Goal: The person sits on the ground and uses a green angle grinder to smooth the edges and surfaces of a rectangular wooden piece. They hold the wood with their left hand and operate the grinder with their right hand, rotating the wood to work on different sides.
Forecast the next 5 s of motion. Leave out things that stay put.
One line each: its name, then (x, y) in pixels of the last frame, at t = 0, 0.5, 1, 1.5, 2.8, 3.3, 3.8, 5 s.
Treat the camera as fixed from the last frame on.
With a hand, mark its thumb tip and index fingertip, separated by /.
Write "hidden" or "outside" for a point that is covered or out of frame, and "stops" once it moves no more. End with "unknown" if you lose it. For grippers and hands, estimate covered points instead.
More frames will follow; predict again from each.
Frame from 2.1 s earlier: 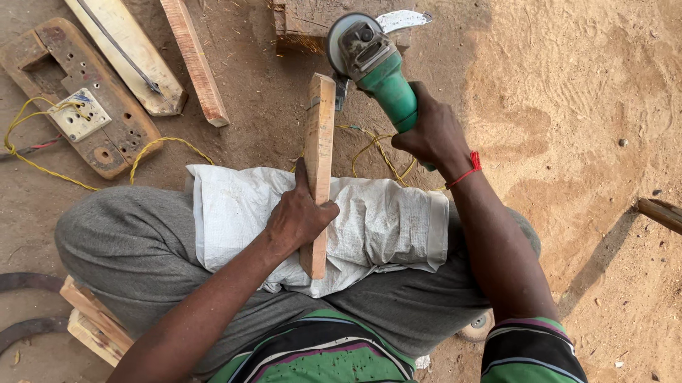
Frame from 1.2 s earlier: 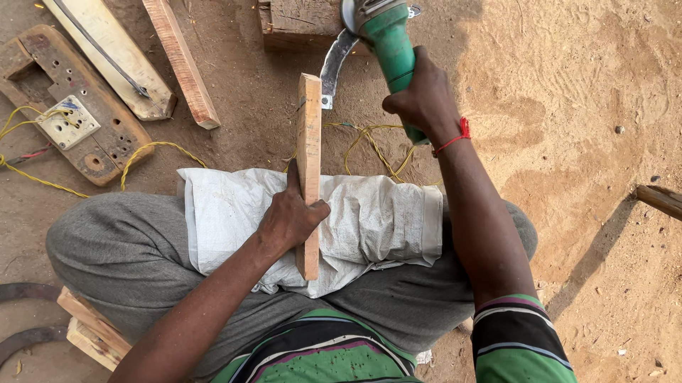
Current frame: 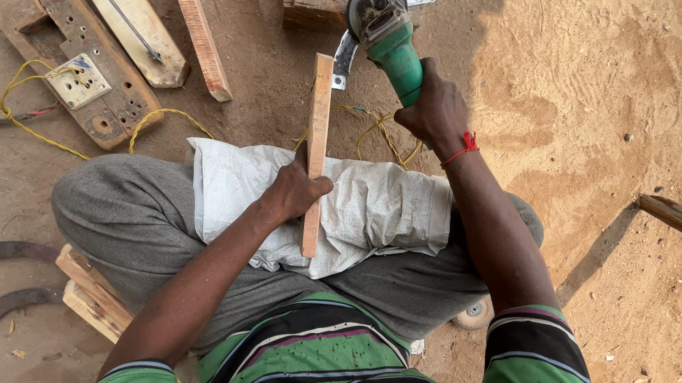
green angle grinder: (395, 55) (398, 58) (389, 71) (386, 77) (387, 70) (407, 43) (417, 31) (441, 33)
wooden piece with attached curved blade: (317, 153) (295, 145) (292, 151) (294, 161) (311, 182) (311, 185) (307, 183) (272, 46)
left hand: (328, 185)/(307, 144) (305, 174)/(300, 154) (304, 174)/(300, 163) (304, 180)/(304, 178) (326, 198)/(327, 195) (329, 203)/(324, 198) (324, 195)/(320, 187) (247, 19)/(259, 38)
right hand: (408, 110)/(424, 67) (406, 122)/(416, 85) (402, 126)/(409, 86) (397, 130)/(403, 85) (392, 121)/(408, 80) (399, 104)/(422, 69) (407, 92)/(429, 63) (418, 88)/(437, 61)

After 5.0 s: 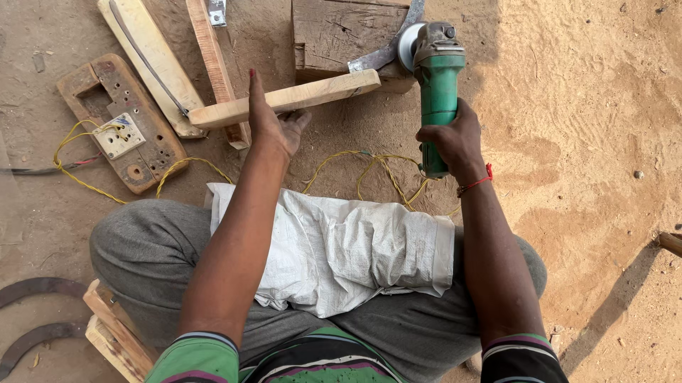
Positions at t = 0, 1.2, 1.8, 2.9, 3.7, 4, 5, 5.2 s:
green angle grinder: (438, 85) (417, 88) (423, 98) (418, 88) (425, 89) (423, 94) (425, 80) (422, 91)
left hand: (263, 80)/(274, 92) (299, 115)/(274, 92) (299, 115)/(274, 92) (296, 114)/(278, 88) (300, 115)/(280, 87) (300, 114)/(274, 91) (312, 101)/(305, 90) (325, 89)/(312, 89)
right hand: (419, 134)/(437, 109) (413, 131)/(432, 96) (422, 144)/(442, 109) (411, 128)/(430, 93) (429, 130)/(448, 95) (432, 134)/(450, 99) (417, 131)/(439, 101) (415, 140)/(434, 111)

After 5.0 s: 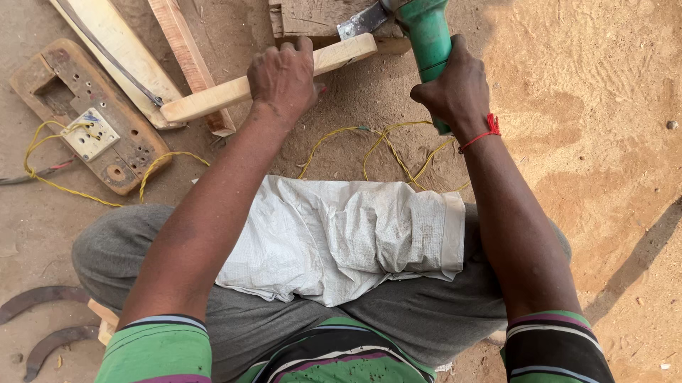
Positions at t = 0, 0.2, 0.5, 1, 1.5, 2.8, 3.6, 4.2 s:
green angle grinder: (427, 35) (425, 49) (401, 83) (438, 30) outside (438, 25) outside (446, 4)
wooden piece with attached curved blade: (271, 79) (265, 80) (226, 89) (227, 90) (230, 90) (219, 84) (211, 87) (210, 85)
left hand: (300, 72)/(290, 59) (313, 56)/(298, 58) (292, 102)/(267, 80) (290, 105)/(264, 83) (292, 101)/(269, 80) (280, 102)/(257, 81) stops
right hand: (420, 97)/(445, 59) (418, 108)/(439, 72) (408, 142)/(424, 103) (438, 96)/(459, 55) (450, 45)/(473, 3) (438, 87)/(456, 52) (439, 61)/(461, 29) (431, 63)/(454, 27)

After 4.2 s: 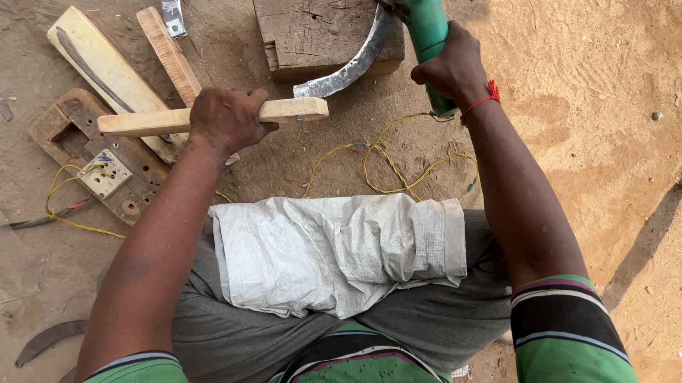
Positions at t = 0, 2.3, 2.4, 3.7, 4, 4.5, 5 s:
green angle grinder: (427, 23) (432, 96) (420, 92) (393, 88) (419, 65) (448, 42) (412, 84)
wooden piece with attached curved blade: (213, 117) (241, 115) (240, 112) (249, 122) (248, 124) (247, 123) (245, 114)
left hand: (281, 128)/(254, 109) (302, 114)/(286, 105) (304, 115)/(283, 105) (295, 107)/(285, 104) (305, 114)/(285, 107) (306, 123)/(281, 107) (306, 120)/(280, 99)
right hand: (419, 78)/(437, 43) (418, 137)/(439, 107) (415, 137)/(435, 104) (401, 143)/(417, 107) (423, 121)/(443, 80) (436, 74)/(458, 36) (425, 126)/(439, 91)

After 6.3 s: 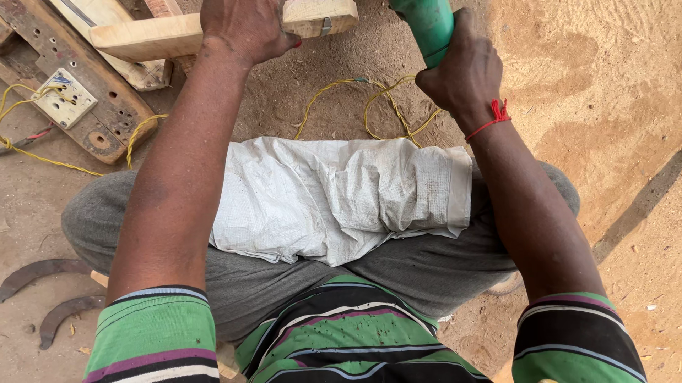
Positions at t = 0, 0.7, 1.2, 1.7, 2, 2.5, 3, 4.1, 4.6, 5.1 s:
green angle grinder: (428, 21) (412, 27) (422, 20) (410, 20) outside outside outside outside (432, 2) (451, 2)
wooden piece with attached curved blade: (225, 29) (233, 43) (236, 46) (191, 44) (195, 47) (194, 39) (194, 33) (194, 30) (192, 25) (202, 30)
left hand: (299, 45)/(268, 15) (285, 24)/(276, 23) (282, 25)/(280, 26) (265, 32)/(240, 36) (256, 36)/(243, 40) (272, 56)/(243, 33) (270, 59)/(244, 25) (271, 57)/(245, 21) (272, 55)/(241, 20) (281, 52)/(250, 19)
right hand: (434, 66)/(457, 18) (419, 81)/(441, 39) (419, 74)/(443, 34) (416, 87)/(435, 43) (431, 46)/outside outside (413, 72)/(436, 32) (446, 46)/(472, 1) (442, 59)/(465, 17) (435, 66)/(461, 29)

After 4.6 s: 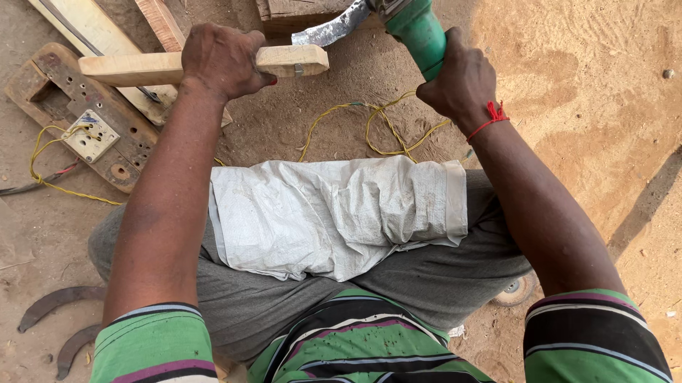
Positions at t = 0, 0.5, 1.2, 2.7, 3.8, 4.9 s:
green angle grinder: (419, 32) (435, 31) (419, 30) (397, 38) (389, 44) (381, 41)
wooden piece with attached curved blade: (204, 65) (212, 68) (249, 75) (258, 83) (252, 87) (223, 83)
left hand: (275, 86)/(247, 58) (283, 84)/(254, 56) (302, 70)/(284, 53) (297, 57)/(293, 56) (290, 66)/(287, 67) (287, 90)/(264, 73)
right hand: (432, 81)/(450, 43) (425, 87)/(447, 53) (414, 92)/(434, 55) (402, 97)/(421, 60) (412, 107)/(424, 71) (414, 101)/(421, 68)

